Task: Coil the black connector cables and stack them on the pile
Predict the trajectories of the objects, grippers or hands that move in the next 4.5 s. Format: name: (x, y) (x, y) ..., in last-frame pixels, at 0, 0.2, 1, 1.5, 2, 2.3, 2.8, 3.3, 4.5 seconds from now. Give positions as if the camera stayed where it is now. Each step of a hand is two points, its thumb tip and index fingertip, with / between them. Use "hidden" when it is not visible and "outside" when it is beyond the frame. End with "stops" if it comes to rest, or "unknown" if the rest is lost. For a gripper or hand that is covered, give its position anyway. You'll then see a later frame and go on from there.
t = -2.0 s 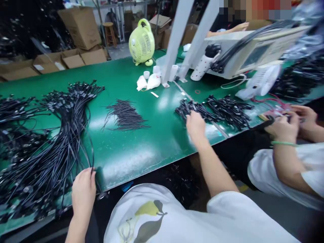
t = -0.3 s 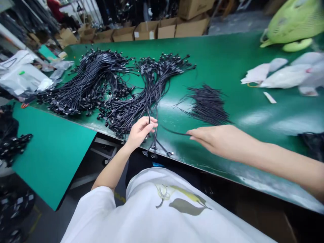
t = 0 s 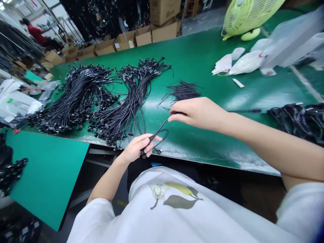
black connector cable: (159, 131) (156, 128) (143, 117) (160, 131) (158, 129) (157, 131) (165, 140) (151, 130) (175, 132)
left hand: (151, 138)/(161, 138) (141, 134)/(150, 134) (135, 120)/(140, 115) (161, 138)/(164, 137) (155, 132)/(158, 138) (159, 136)/(162, 139) (166, 141)/(169, 149) (152, 128)/(156, 135) (173, 137)/(172, 142)
right hand: (168, 117)/(173, 117) (178, 116)/(177, 115) (180, 135)/(179, 138) (164, 131)/(166, 123) (162, 121)/(163, 125) (159, 123)/(155, 124) (171, 112)/(162, 127) (164, 129)/(158, 118) (171, 115)/(170, 115)

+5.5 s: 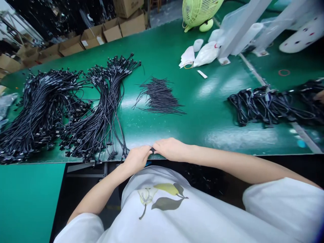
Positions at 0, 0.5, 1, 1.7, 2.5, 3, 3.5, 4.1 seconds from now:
black connector cable: (153, 150) (146, 132) (149, 131) (143, 141) (133, 137) (136, 143) (142, 142) (142, 142)
black twist tie: hidden hidden (169, 122) (153, 129) (133, 138) (137, 142) (144, 144) (144, 143)
left hand: (151, 152)/(149, 158) (146, 137)/(147, 143) (150, 135)/(152, 136) (143, 139)/(148, 137) (126, 128)/(138, 128) (126, 135)/(142, 143) (147, 154)/(154, 154) (145, 142)/(148, 139)
right hand: (154, 153)/(158, 151) (176, 116)/(177, 116) (177, 121)/(179, 122) (147, 142)/(144, 139) (136, 136)/(140, 140) (140, 141)/(144, 146) (143, 140)/(151, 146) (144, 141)/(149, 148)

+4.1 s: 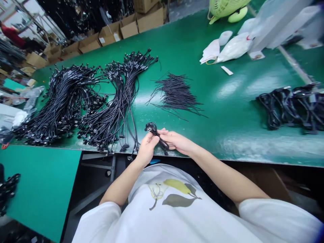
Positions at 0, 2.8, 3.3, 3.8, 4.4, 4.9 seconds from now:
black connector cable: hidden (161, 82) (175, 91) (160, 129) (125, 115) (153, 127)
left hand: (160, 136)/(162, 134) (112, 110)/(116, 110) (114, 114)/(112, 119) (152, 137)/(159, 133) (106, 117)/(115, 115) (146, 129)/(152, 135)

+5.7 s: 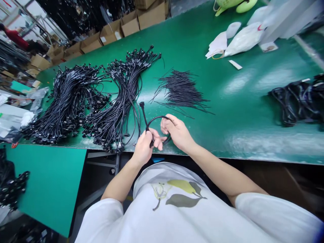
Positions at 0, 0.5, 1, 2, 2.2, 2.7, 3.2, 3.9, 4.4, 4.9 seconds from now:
black connector cable: (156, 126) (166, 134) (172, 139) (174, 130) (168, 129) (168, 146) (171, 138) (173, 150) (174, 164) (177, 167)
left hand: (153, 131)/(160, 138) (169, 140)/(171, 140) (176, 145)/(175, 152) (176, 131)/(180, 138) (167, 129)/(171, 136) (170, 142)/(167, 150) (168, 142)/(168, 150) (165, 153)/(173, 158) (167, 166)/(177, 168) (175, 177)/(181, 175)
right hand: (166, 117)/(167, 126) (173, 120)/(172, 124) (172, 119)/(166, 118) (177, 86)/(172, 101) (169, 95)/(165, 104) (168, 145)/(171, 142) (174, 142)/(171, 139) (184, 157)/(182, 151) (181, 147)/(185, 161) (182, 155)/(187, 158)

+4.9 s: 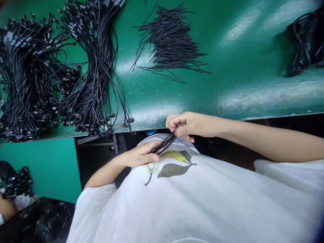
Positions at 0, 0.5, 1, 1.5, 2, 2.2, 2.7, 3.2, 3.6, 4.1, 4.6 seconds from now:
black connector cable: (164, 144) (158, 141) (156, 147) (157, 141) (157, 137) (158, 132) (146, 108) (151, 104) (152, 108) (154, 113) (146, 89)
black twist tie: hidden hidden hidden (172, 78) (172, 78) (172, 78) (171, 76) (145, 106) (145, 102) (145, 98) (145, 93)
left hand: (162, 155)/(169, 149) (162, 145)/(163, 149) (160, 141)/(161, 148) (160, 137)/(165, 142) (160, 134)/(160, 141) (161, 130)/(159, 139) (146, 114)/(149, 119) (151, 110)/(156, 104) (151, 110)/(153, 110) (157, 112)/(156, 116) (140, 97)/(147, 89)
right hand: (169, 131)/(176, 132) (163, 139)/(160, 132) (163, 139)/(167, 140) (163, 134)/(165, 136) (163, 132)/(161, 129) (162, 128)/(166, 129) (183, 80)/(185, 80) (157, 112)/(156, 113) (153, 115)/(147, 114) (157, 111)/(163, 115) (145, 95)/(150, 103)

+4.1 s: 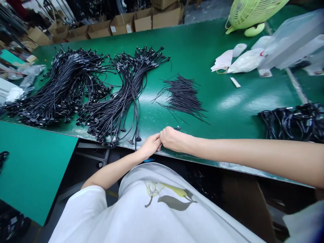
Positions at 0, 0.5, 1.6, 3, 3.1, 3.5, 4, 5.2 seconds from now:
black connector cable: (163, 138) (164, 118) (159, 130) hidden hidden hidden hidden hidden
black twist tie: (161, 124) (162, 121) (160, 132) hidden hidden hidden hidden hidden
small bunch of black cables: hidden hidden hidden (129, 115) (129, 115) (129, 115) (125, 104) (89, 54)
left hand: (166, 138)/(164, 142) (158, 122)/(165, 118) (160, 134)/(164, 129) (105, 104)/(106, 102) (107, 102)/(108, 102) (123, 104)/(123, 103) (122, 104)/(132, 103) (78, 91)/(74, 82)
right hand: (166, 138)/(170, 143) (162, 122)/(163, 129) (159, 132)/(165, 139) unknown

